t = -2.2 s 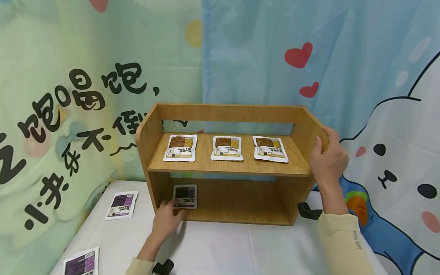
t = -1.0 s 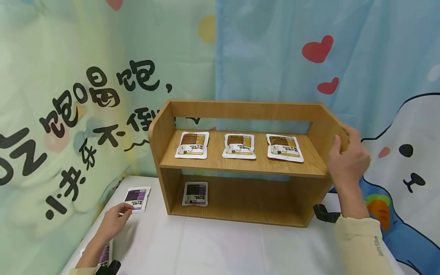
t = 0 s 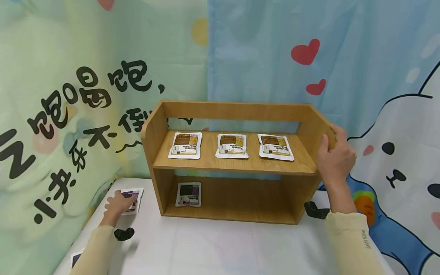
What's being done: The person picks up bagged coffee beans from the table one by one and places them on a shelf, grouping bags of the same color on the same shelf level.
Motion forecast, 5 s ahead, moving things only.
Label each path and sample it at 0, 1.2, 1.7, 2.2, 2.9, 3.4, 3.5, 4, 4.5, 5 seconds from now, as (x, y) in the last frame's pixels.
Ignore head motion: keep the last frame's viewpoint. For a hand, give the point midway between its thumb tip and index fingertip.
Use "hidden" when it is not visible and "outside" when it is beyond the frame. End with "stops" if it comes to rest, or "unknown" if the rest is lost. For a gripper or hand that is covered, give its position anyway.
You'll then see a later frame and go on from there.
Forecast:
purple and white coffee bag: (130, 201) (139, 214) (151, 235) (171, 231) (204, 219) (219, 205) (221, 203) (225, 196) stops
left hand: (150, 192) (159, 206) (172, 223) (191, 220) (222, 210) (236, 197) (238, 195) (243, 190) stops

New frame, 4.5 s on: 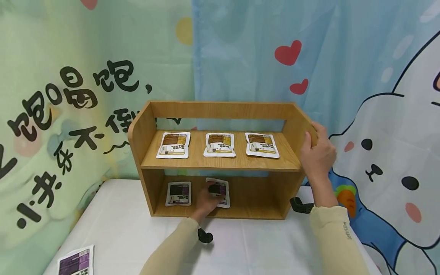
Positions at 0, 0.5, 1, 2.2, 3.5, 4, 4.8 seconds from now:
purple and white coffee bag: (76, 265) (76, 265) (76, 265) (76, 265) hidden hidden (127, 234)
left hand: (234, 185) (235, 186) (234, 186) (220, 204) unknown

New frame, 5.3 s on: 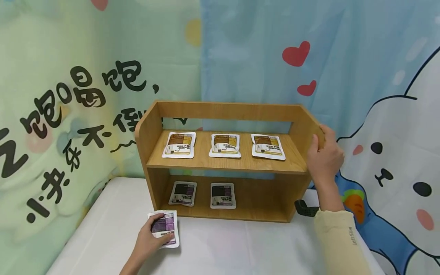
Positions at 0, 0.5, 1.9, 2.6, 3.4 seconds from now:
purple and white coffee bag: (164, 228) (190, 219) (248, 194) (255, 195) (256, 197)
left hand: (187, 218) (212, 210) (265, 188) (271, 187) (270, 190)

